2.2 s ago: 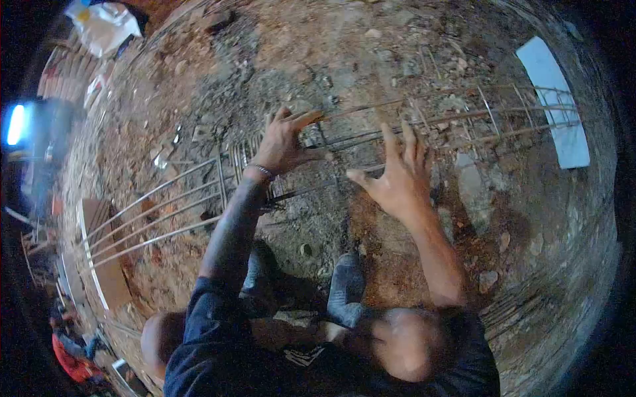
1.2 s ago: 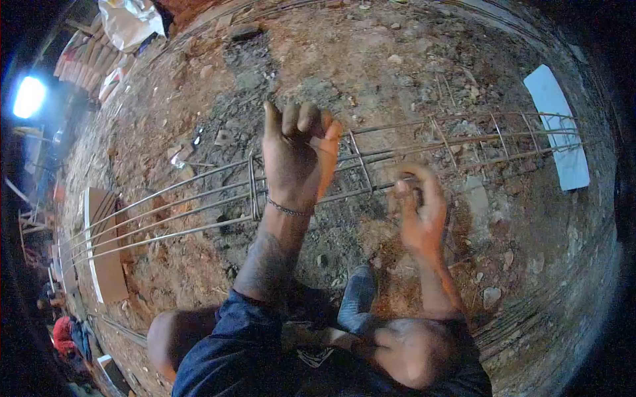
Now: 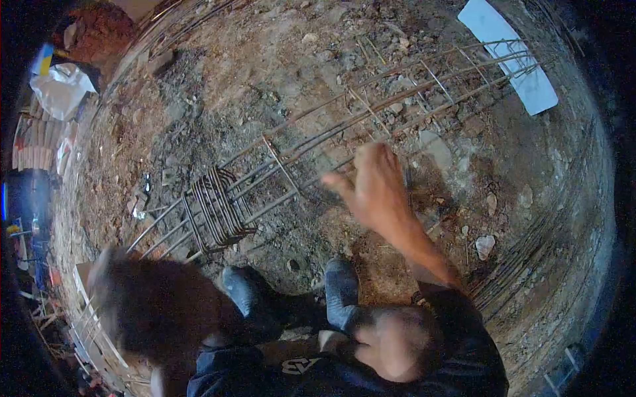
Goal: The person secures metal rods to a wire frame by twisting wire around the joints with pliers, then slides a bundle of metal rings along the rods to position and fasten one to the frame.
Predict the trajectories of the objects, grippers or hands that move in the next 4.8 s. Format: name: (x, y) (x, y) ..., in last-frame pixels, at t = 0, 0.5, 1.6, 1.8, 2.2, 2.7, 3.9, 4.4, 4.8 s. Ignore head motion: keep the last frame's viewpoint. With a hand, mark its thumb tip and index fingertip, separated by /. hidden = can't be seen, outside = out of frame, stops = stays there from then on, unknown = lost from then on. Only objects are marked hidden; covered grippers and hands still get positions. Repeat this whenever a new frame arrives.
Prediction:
thin tie wire: hidden hidden (367, 219) (365, 222) (351, 228) (307, 186) (300, 193) stops
left hand: (139, 266)/(122, 258) (296, 207)/(270, 158) (371, 245)/(370, 233) (369, 243)/(369, 245) (357, 240)/(353, 241) (286, 186)/(277, 167) (300, 204)/(291, 196) (292, 191)/(299, 194) (294, 184)/(294, 190)
right hand: (337, 173)/(364, 154) (317, 187)/(347, 140) (362, 192)/(367, 196) (354, 195)/(356, 193) (350, 212)/(343, 207) (328, 185)/(324, 180) (312, 200)/(305, 184) (302, 195)/(303, 185) (313, 202)/(314, 187)

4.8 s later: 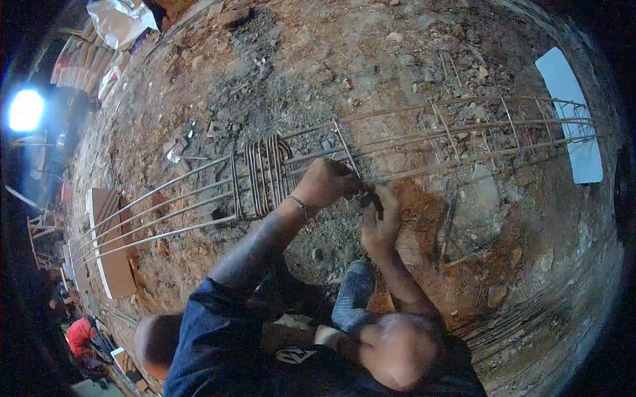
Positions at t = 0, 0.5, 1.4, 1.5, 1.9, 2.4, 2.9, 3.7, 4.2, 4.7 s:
left hand: (357, 179)/(353, 185) (356, 177)/(351, 186) (353, 179)/(346, 174) (354, 184)/(348, 176) (353, 203)/(358, 188) (367, 219)/(365, 192) (358, 196)/(359, 188) (342, 217)/(356, 202) (344, 135)/(341, 116) (334, 138)/(335, 110)
right hand: (368, 202)/(375, 188) (376, 199)/(387, 193) (366, 191)/(366, 181) (368, 194)/(367, 183) (368, 209)/(370, 187) (381, 210)/(384, 189) (377, 204)/(383, 195) (363, 193)/(363, 200) (362, 196)/(373, 198) (453, 233)/(452, 221)

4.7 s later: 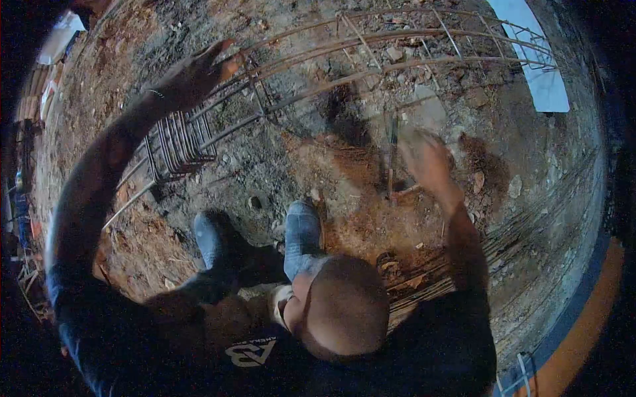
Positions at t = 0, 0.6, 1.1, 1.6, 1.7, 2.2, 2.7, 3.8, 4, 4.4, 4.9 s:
long-handled metal pliers: (393, 159) (418, 175) (289, 186) (286, 175) (286, 175) (276, 165) (276, 163) (274, 145) (300, 140) (311, 131) (253, 187)
rectangular metal ring: (255, 86) (269, 81) (280, 77) (280, 77) (280, 77) (280, 77) (280, 77) (254, 91) (272, 91) (265, 89) (257, 86)
left hand: (228, 70)/(229, 45) (227, 38)/outside (303, 145)/(317, 164) (308, 133)/(331, 142) (307, 134)/(326, 143) (295, 134)/(311, 138) (289, 107)/(323, 124) (228, 59)/(215, 54) (261, 64)/(243, 42) (275, 73)/(250, 20) (291, 191)/(294, 171)
right hand: (391, 153)/(388, 140) (428, 193)/(428, 180) (287, 204)/(303, 201) (288, 179)/(292, 161) (290, 180)/(296, 160) (295, 197)/(306, 174) (296, 222)/(321, 200) (316, 207)/(359, 215) (349, 182)/(384, 172) (372, 170)/(393, 168) (249, 222)/(266, 243)

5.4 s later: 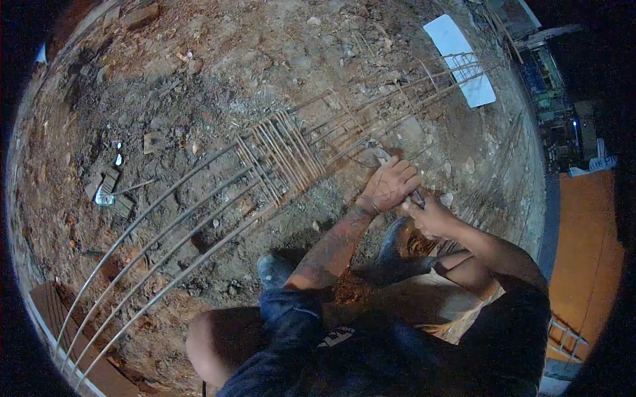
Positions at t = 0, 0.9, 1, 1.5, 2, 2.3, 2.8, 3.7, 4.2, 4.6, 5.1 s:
long-handled metal pliers: (402, 182) (422, 174) (426, 183) (421, 184) (427, 176) (441, 175) (441, 166) (407, 181) (392, 187) (400, 195) (403, 189)
left hand: (413, 189)/(414, 181) (431, 178)/(433, 169) (428, 180)/(430, 168) (428, 183)/(433, 170) (433, 168)/(431, 160) (438, 160)/(438, 151) (441, 168)/(441, 158) (411, 165)/(388, 163) (392, 184)/(389, 179) (399, 172)/(397, 176) (389, 173)/(390, 176)
right hand: (408, 204)/(416, 203) (436, 197)/(446, 189) (438, 194)/(439, 204) (433, 202)/(438, 212) (437, 200)/(443, 198) (452, 185)/(460, 167) (455, 185)/(459, 174) (417, 204)/(422, 197) (405, 206)/(406, 208) (409, 208)/(411, 214) (415, 211)/(408, 206)

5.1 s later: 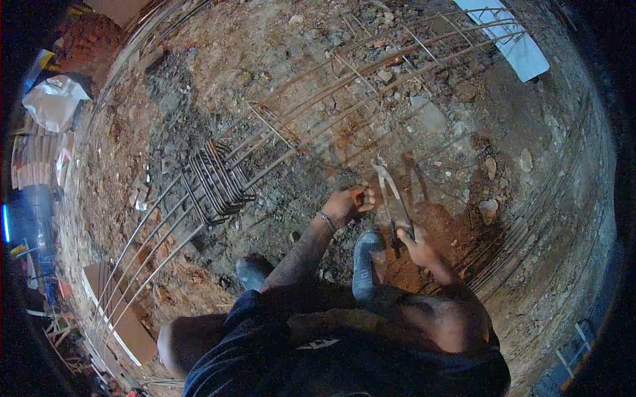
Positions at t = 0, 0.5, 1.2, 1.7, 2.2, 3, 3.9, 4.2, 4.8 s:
long-handled metal pliers: (394, 200) (419, 209) (410, 217) stops
thin tie wire: (363, 189) (374, 178) (396, 190) (401, 172) (391, 167) (274, 115) (287, 106) (290, 92) (273, 96)
left hand: (362, 183)/(369, 185) (370, 182)/(376, 180) (389, 194)/(386, 196) (389, 180)/(390, 179) (379, 185)/(380, 176) (249, 107)/(255, 101) (263, 103)/(266, 104) (260, 102)/(264, 102) (260, 99)/(262, 99)
right hand: (400, 232)/(400, 224) (425, 230)/(431, 222) (407, 171)/(401, 172) (414, 154)/(413, 155) (398, 153)/(405, 156) (289, 132)/(296, 130) (308, 108)/(312, 105) (319, 84)/(320, 86) (282, 92)/(284, 91)

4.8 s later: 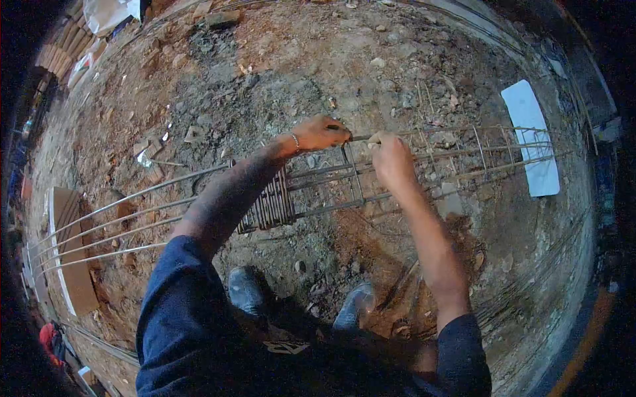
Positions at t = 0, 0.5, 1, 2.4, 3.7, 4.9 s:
thin tie wire: (362, 141) (364, 143) (377, 148) hidden hidden (146, 117)
left hand: (348, 137)/(344, 135) (347, 133)/(346, 132) (372, 147)/(371, 139) (329, 299)/(343, 284) (517, 273)/(516, 219) unknown
right hand: (376, 145)/(377, 145) (382, 149)/(384, 147) (376, 149)/(374, 153) (398, 266)/(398, 264) (618, 182)/(612, 159) (173, 192)/(173, 207)

